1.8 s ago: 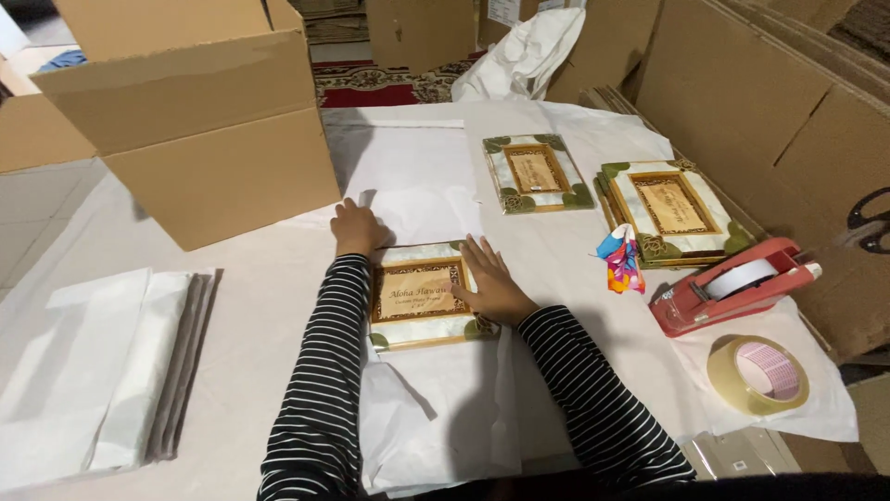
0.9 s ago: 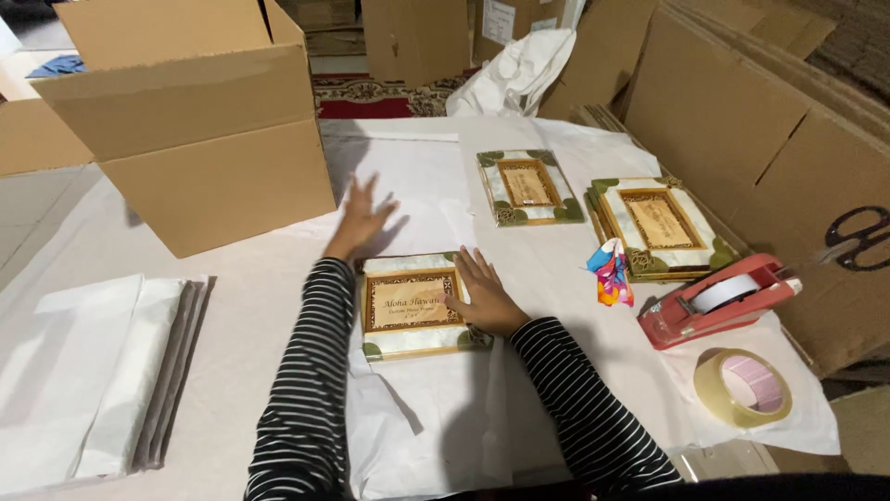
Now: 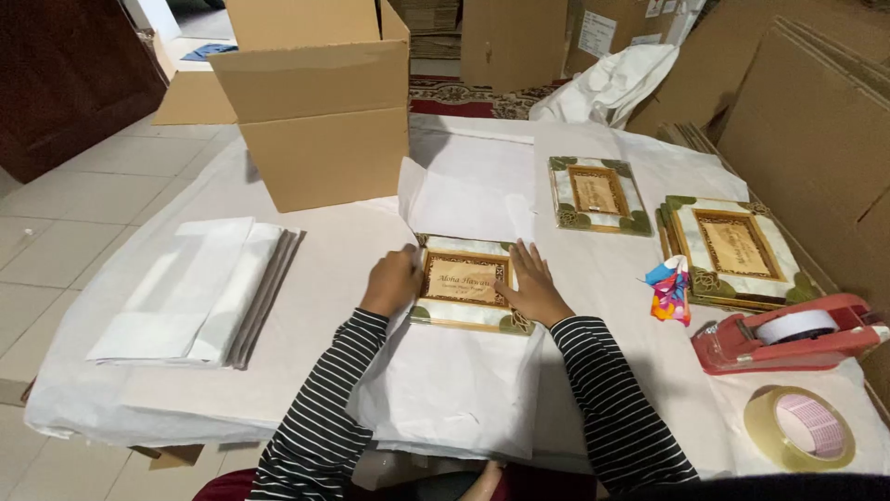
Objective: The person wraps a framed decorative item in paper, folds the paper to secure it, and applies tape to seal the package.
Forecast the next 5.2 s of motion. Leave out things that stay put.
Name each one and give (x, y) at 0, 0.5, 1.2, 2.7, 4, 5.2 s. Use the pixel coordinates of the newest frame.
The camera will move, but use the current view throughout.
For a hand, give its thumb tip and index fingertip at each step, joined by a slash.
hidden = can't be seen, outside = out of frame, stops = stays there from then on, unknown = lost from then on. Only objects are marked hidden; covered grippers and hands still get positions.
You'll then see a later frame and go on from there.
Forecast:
left hand: (418, 271)/(414, 258) (443, 249)/(421, 215) (462, 226)/(440, 215) (457, 234)/(431, 217) (471, 403)/(443, 344) (445, 266)/(436, 245)
right hand: (489, 282)/(510, 249) (493, 278)/(514, 247) (494, 278)/(517, 247) (504, 283)/(521, 247) (502, 278)/(519, 242) (516, 255)/(532, 233)

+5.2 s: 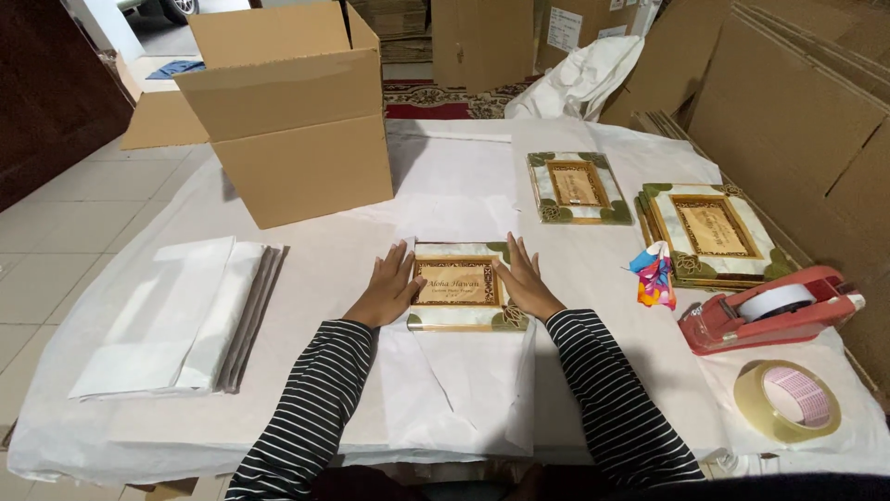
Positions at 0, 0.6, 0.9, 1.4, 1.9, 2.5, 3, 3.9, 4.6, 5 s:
left hand: (422, 275)/(412, 254) (405, 284)/(414, 257) (404, 286)/(414, 258) (403, 285)/(415, 258) (405, 284)/(416, 258) (411, 284)/(417, 258) (412, 284)/(417, 257) (410, 285)/(416, 257) (412, 284)/(416, 258) (430, 283)/(415, 259)
right hand: (492, 259)/(507, 234) (506, 269)/(526, 252) (525, 267)/(532, 266) (515, 264)/(515, 266) (489, 266)/(512, 243) (515, 265)/(510, 236) (531, 261)/(541, 234) (500, 262)/(520, 234) (476, 267)/(499, 240) (473, 272)/(503, 246)

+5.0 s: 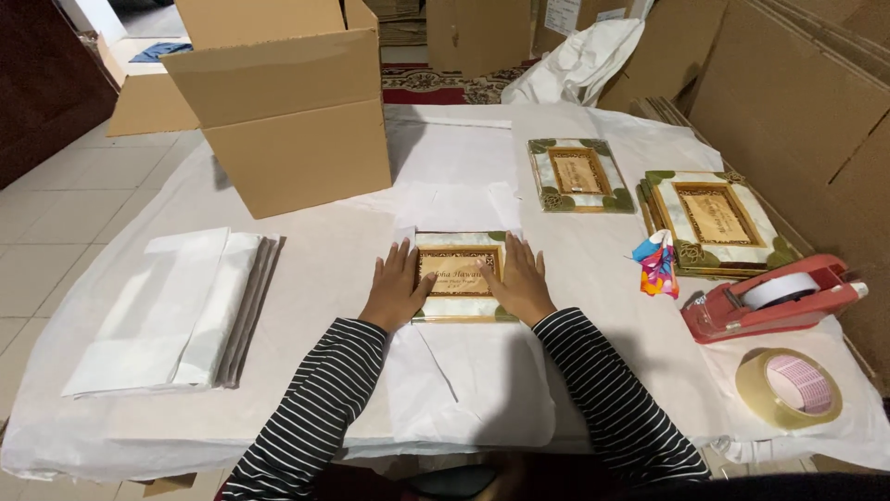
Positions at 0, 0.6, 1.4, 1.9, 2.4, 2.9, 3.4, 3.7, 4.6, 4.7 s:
left hand: (433, 274)/(417, 250) (427, 275)/(412, 255) (402, 302)/(408, 295) (400, 341)/(404, 304) (398, 333)/(403, 303) (395, 331)/(402, 309) (378, 340)/(398, 331) (375, 342)/(400, 326) (381, 349)/(399, 327) (381, 350)/(399, 328)
right hand: (478, 262)/(508, 236) (495, 273)/(508, 260) (520, 294)/(523, 287) (522, 333)/(525, 309) (526, 324)/(530, 316) (528, 334)/(527, 322) (539, 346)/(519, 332) (522, 339)/(519, 330) stops

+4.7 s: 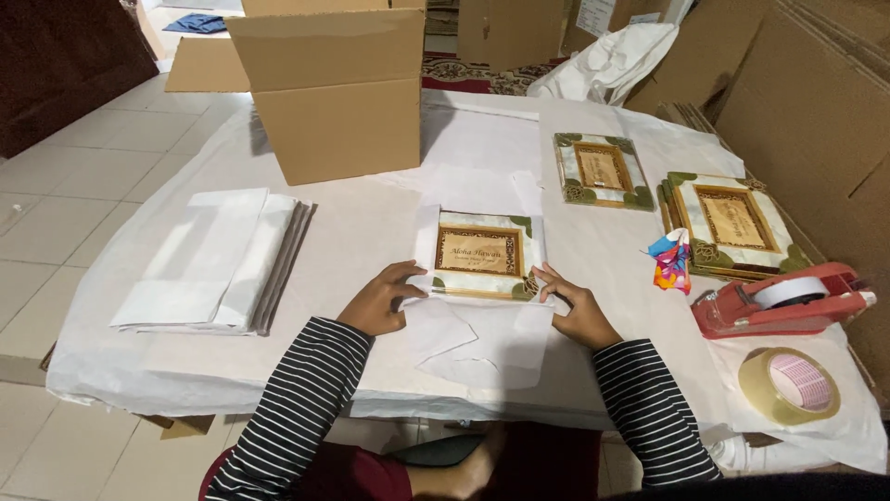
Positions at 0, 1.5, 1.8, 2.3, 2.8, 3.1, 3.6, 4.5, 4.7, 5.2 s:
white wrapping paper sheet: (481, 301) (481, 252) stops
left hand: (406, 317)/(424, 298) (424, 263)/(419, 268) (430, 257)/(426, 254) (433, 242)/(428, 232) (435, 238)/(428, 232) (436, 234)/(432, 223) (437, 230)/(434, 219) (438, 232)/(440, 209) stops
right hand: (535, 318)/(541, 306) (541, 279)/(538, 273) (545, 275)/(555, 255) (531, 257)/(531, 245) (536, 247)/(536, 242) (529, 238)/(534, 236) (529, 233)/(531, 224) (525, 237)/(537, 213) (528, 241)/(542, 220) (527, 235)/(534, 216)

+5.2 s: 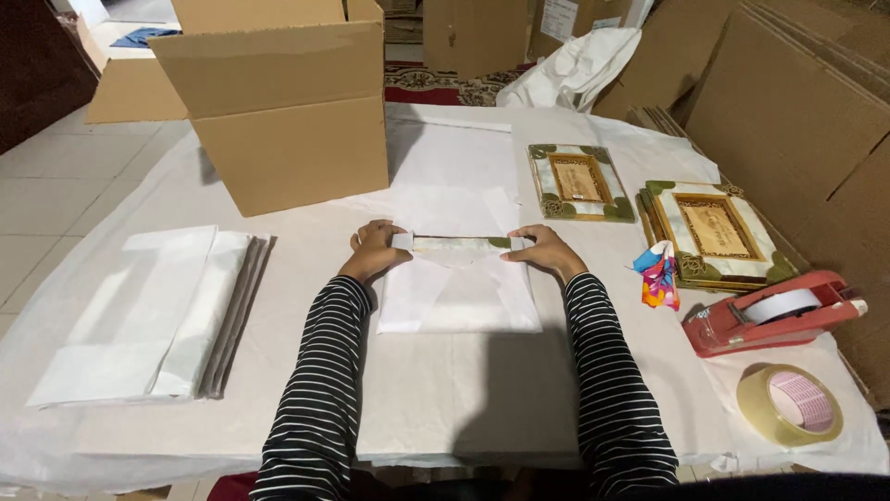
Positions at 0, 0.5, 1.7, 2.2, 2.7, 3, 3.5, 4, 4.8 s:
left hand: (414, 257)/(406, 234) (412, 257)/(405, 228) (416, 259)/(401, 225) (417, 259)/(408, 225) (415, 261)/(406, 236) (418, 259)/(408, 230) (416, 260)/(409, 237) (421, 259)/(408, 221) (420, 258)/(398, 205)
right hand: (505, 260)/(511, 236) (505, 260)/(513, 230) (506, 259)/(514, 226) (505, 258)/(517, 224) (506, 258)/(519, 229) (506, 260)/(517, 229) (509, 261)/(518, 236) (507, 260)/(517, 231) (507, 258)/(522, 220)

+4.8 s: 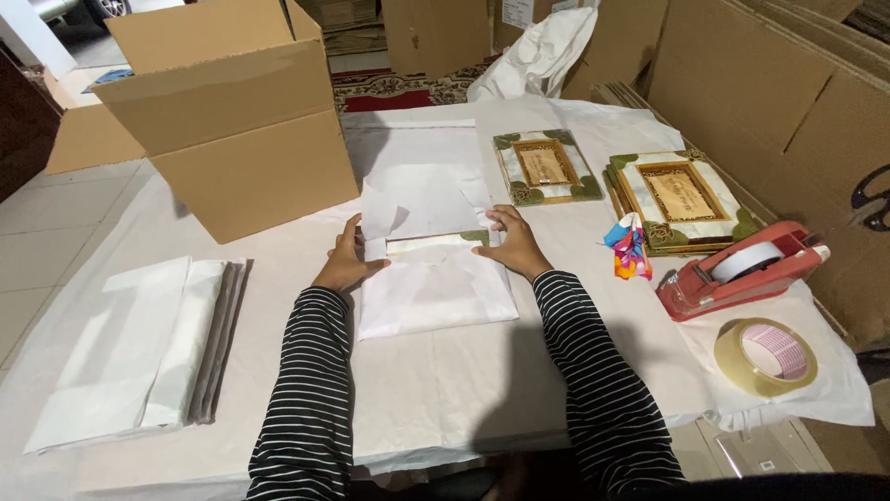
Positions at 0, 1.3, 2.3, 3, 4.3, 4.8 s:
left hand: (389, 265)/(363, 216) (389, 267)/(374, 237) stops
right hand: (477, 254)/(487, 215) (486, 230)/(497, 225) (490, 225)/(485, 227) (486, 234)/(484, 225) (484, 237)/(476, 203) (483, 235)/(470, 192)

